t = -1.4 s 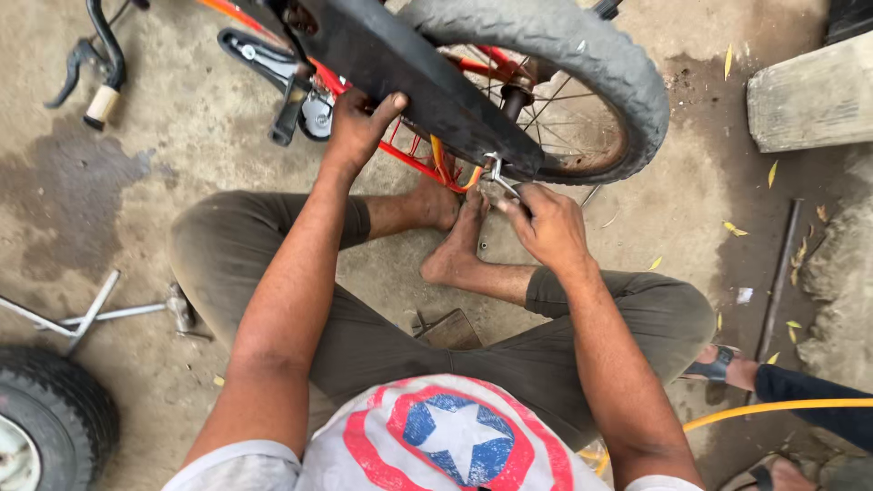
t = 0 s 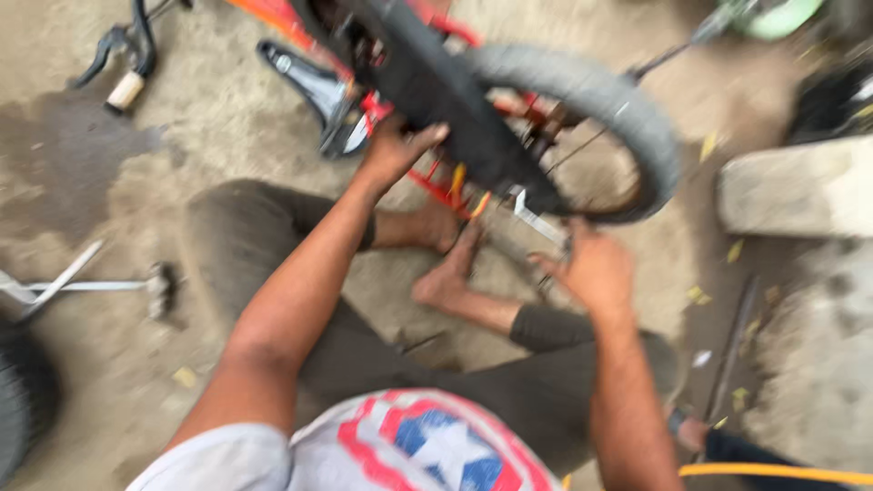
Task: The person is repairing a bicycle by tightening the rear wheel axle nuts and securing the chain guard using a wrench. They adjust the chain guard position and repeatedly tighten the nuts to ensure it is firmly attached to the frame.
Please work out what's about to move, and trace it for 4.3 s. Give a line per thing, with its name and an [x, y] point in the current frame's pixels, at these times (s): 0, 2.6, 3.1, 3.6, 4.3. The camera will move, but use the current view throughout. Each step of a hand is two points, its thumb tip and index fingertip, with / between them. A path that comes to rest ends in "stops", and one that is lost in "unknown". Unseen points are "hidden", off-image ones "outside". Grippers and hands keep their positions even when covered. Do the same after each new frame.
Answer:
right hand: [537, 258]/[573, 221] [519, 234]/[547, 216] [517, 234]/[546, 204] stops

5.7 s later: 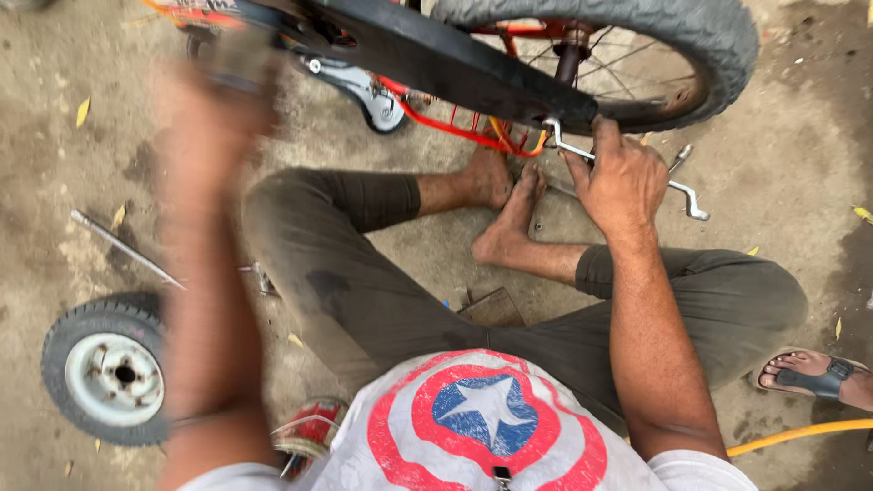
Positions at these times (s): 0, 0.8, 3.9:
red and orange child's bicycle: [443, 57] [478, 80] [500, 39]
silver offset ring wrench: [625, 169] [635, 172] [635, 130]
left hand: [302, 82]/[287, 83] [354, 120]/[335, 96] [452, 38]/outside
right hand: [569, 159]/[601, 129] [589, 194]/[635, 160] [588, 128]/[604, 126]

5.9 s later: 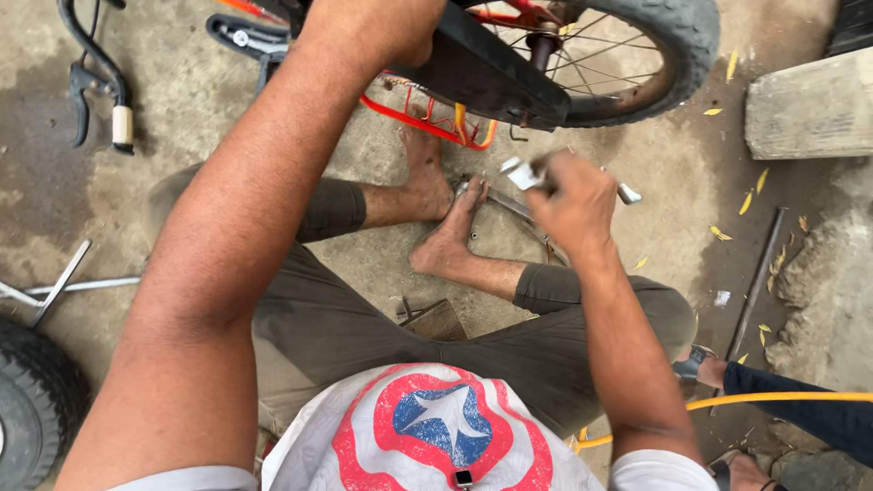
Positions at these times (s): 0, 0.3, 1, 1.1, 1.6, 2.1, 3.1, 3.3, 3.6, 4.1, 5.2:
red and orange child's bicycle: hidden [456, 56] [425, 26] [426, 24] [427, 24] [423, 33] [441, 39] [434, 39] [423, 36] [437, 36] [383, 50]
silver offset ring wrench: [570, 181] [592, 151] [594, 121] [594, 123] [605, 122] [594, 115] [573, 135] [575, 136] [573, 131] [576, 131] [571, 141]
right hand: [539, 175]/[547, 161] [555, 127]/[586, 90] [558, 110]/[585, 77] [560, 113]/[586, 78] [567, 116]/[589, 84] [556, 111]/[582, 79] [522, 107]/[548, 75] [523, 104]/[550, 70] [520, 103]/[545, 68] [525, 99]/[550, 66] [515, 123]/[544, 88]

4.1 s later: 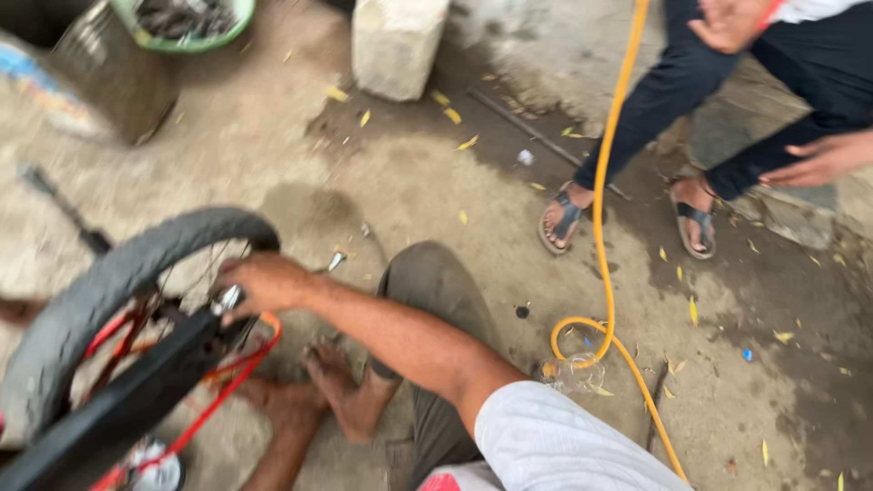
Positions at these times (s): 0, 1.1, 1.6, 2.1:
red and orange child's bicycle: [116, 396] [83, 467] [71, 473] [76, 454]
silver offset ring wrench: [280, 281] [276, 297] [304, 281] [295, 317]
left hand: [279, 344]/[254, 351] outside outside [143, 421]/[100, 409]
right hand: [225, 321]/[210, 289] [237, 340]/[219, 307] [248, 315]/[255, 287] [260, 355]/[267, 341]

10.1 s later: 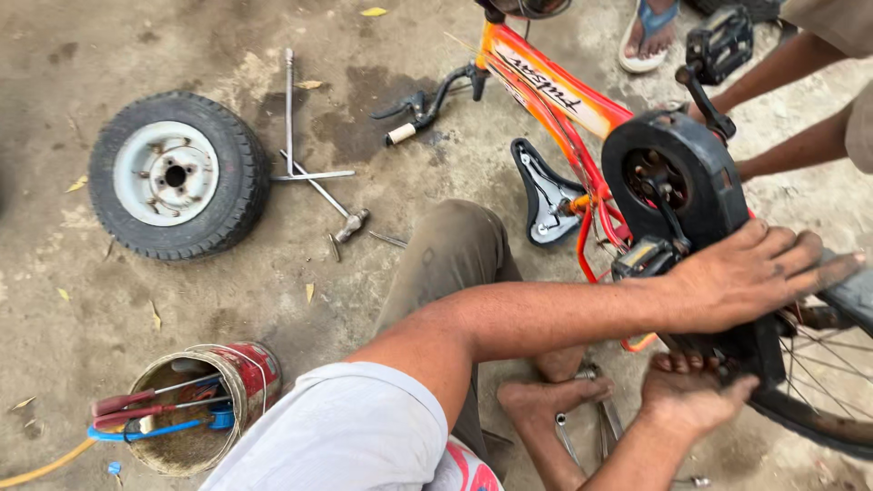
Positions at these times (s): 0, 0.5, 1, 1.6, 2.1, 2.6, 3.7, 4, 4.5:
red and orange child's bicycle: [689, 225] [690, 225] [694, 229] [710, 264] [705, 261] hidden [714, 256] [712, 265] [711, 241]
silver offset ring wrench: [570, 447] [570, 447] [570, 447] [570, 447] [573, 442] [618, 409] [674, 344] [661, 336] [800, 396]
left hand: [783, 284]/[851, 251] [783, 285]/[848, 251] [775, 286]/[846, 252] [747, 291]/[854, 271] [685, 264]/[720, 226] unknown
right hand: [755, 378]/[709, 359] [753, 373]/[704, 357] [750, 370]/[709, 360] [606, 395]/[614, 399] [552, 417]/[568, 414] [688, 399]/[655, 396] [724, 394]/[699, 348] [684, 357]/[667, 334] [729, 388]/[767, 372]

